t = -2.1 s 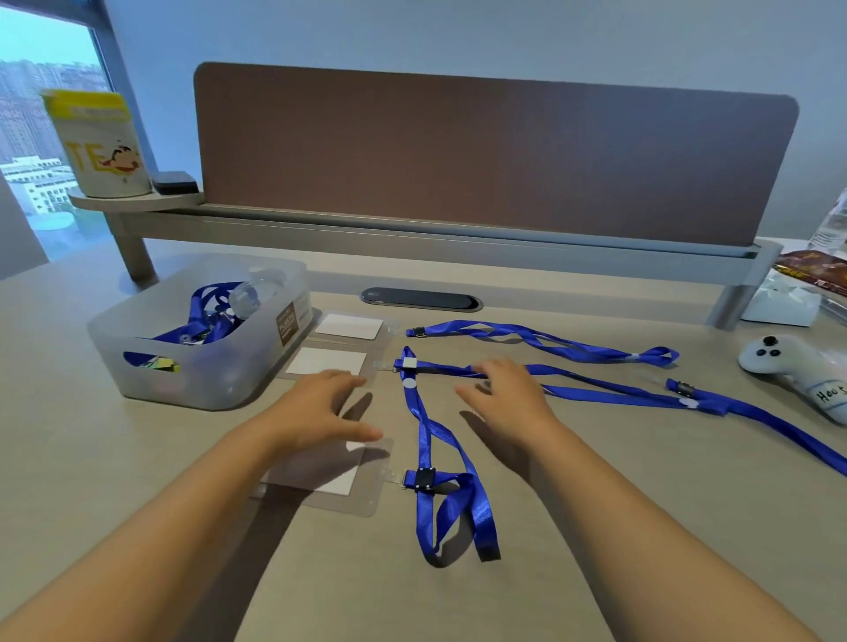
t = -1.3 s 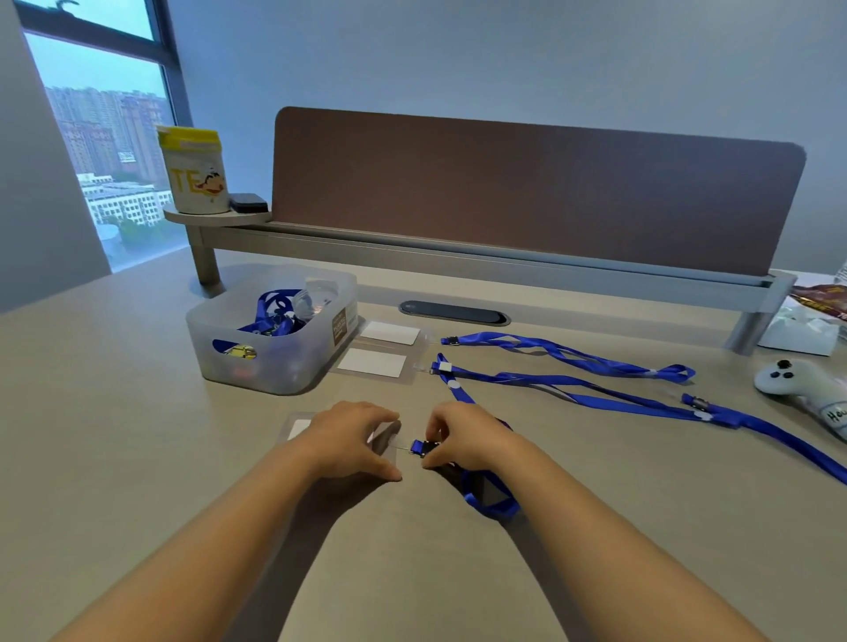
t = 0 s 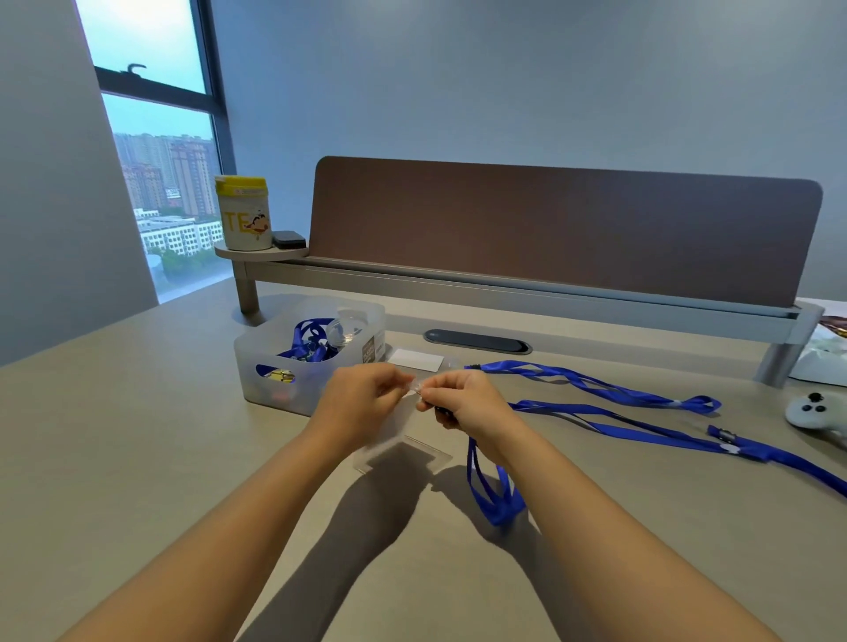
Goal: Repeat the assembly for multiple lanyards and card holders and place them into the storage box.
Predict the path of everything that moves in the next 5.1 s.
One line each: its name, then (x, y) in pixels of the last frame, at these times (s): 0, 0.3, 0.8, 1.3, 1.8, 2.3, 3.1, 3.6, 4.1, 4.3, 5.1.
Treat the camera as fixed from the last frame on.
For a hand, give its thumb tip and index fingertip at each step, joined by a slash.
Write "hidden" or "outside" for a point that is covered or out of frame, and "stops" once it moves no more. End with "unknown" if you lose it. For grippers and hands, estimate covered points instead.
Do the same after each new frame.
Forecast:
clear card holder with white card: (394, 421) (422, 430) (414, 429) (403, 422) (403, 408) (377, 402) (397, 451) (369, 460) (306, 383) (258, 366) (284, 338)
blue lanyard: (492, 487) (478, 471) (473, 468) (472, 461) (460, 437) (469, 462) (477, 497) (480, 497) (390, 387) (362, 320) (303, 320)
left hand: (407, 378)/(409, 364) (411, 355)/(405, 346) (410, 341)/(410, 349) (398, 339)/(412, 351) (432, 371)/(420, 320) (418, 431)/(409, 352) (425, 462)/(417, 392) (404, 468)/(392, 395) (348, 387)/(332, 315) (306, 338)/(287, 273) (322, 334)/(307, 268)
right hand: (419, 390)/(412, 395) (418, 363)/(404, 368) (419, 353)/(410, 358) (411, 348)/(404, 356) (415, 334)/(410, 351) (421, 383)/(423, 397) (448, 454)/(465, 430) (442, 449)/(446, 460) (381, 338)/(380, 340) (357, 284)/(357, 290) (336, 303)/(342, 294)

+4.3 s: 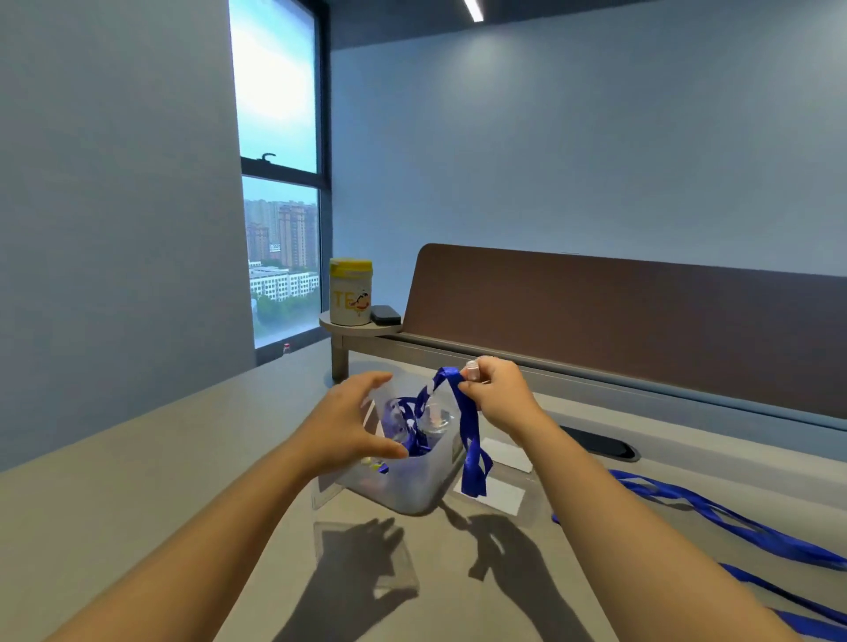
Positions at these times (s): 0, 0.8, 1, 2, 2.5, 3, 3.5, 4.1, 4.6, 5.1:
clear card holder with white card: (357, 457) (382, 423) (485, 481) (846, 609) (828, 600) (744, 638) outside (662, 629) (672, 606) (682, 605)
blue lanyard: (466, 424) (407, 417) (407, 417) hidden hidden hidden hidden hidden hidden hidden
left hand: (412, 441)/(396, 367) (424, 434)/(413, 361) (527, 514)/(512, 418) outside outside outside/(830, 556) (777, 639)/(764, 573) outside/(727, 527) outside/(731, 526) outside/(728, 530)
right hand: (461, 382)/(460, 387) (437, 398)/(441, 384) (553, 458)/(552, 442) outside outside outside/(844, 582) (797, 610)/(759, 581) (756, 596)/(754, 618) (749, 580)/(749, 597) (733, 570)/(733, 592)

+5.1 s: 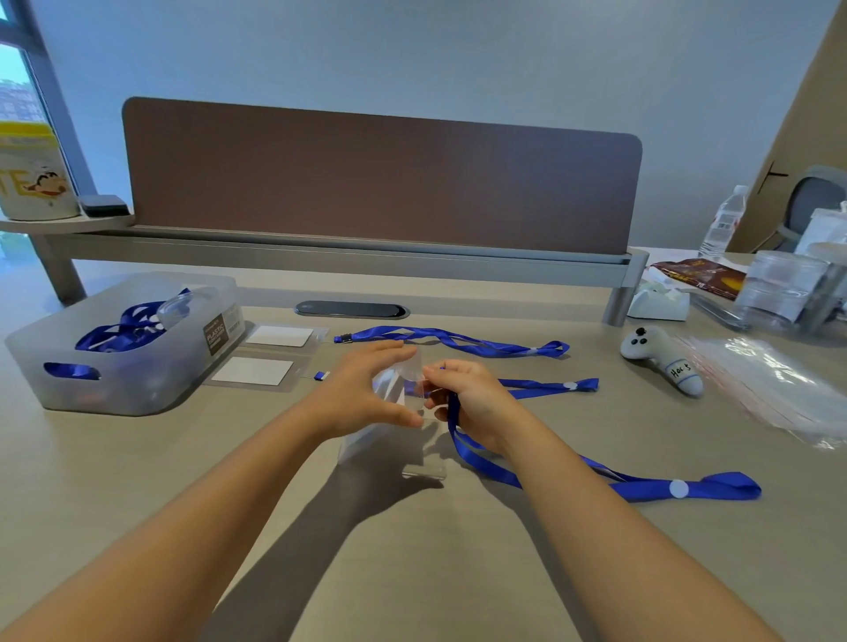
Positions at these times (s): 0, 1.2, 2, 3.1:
clear card holder with white card: (384, 404) (373, 406) (372, 394) (321, 437)
blue lanyard: (619, 484) (610, 480) (587, 476) (576, 465)
left hand: (427, 411)/(422, 339) (421, 358)/(427, 358) (393, 351)/(397, 353) (351, 481)/(358, 391)
right hand: (421, 366)/(414, 381) (417, 357)/(403, 368) (385, 360)/(373, 361) (399, 411)/(400, 401)

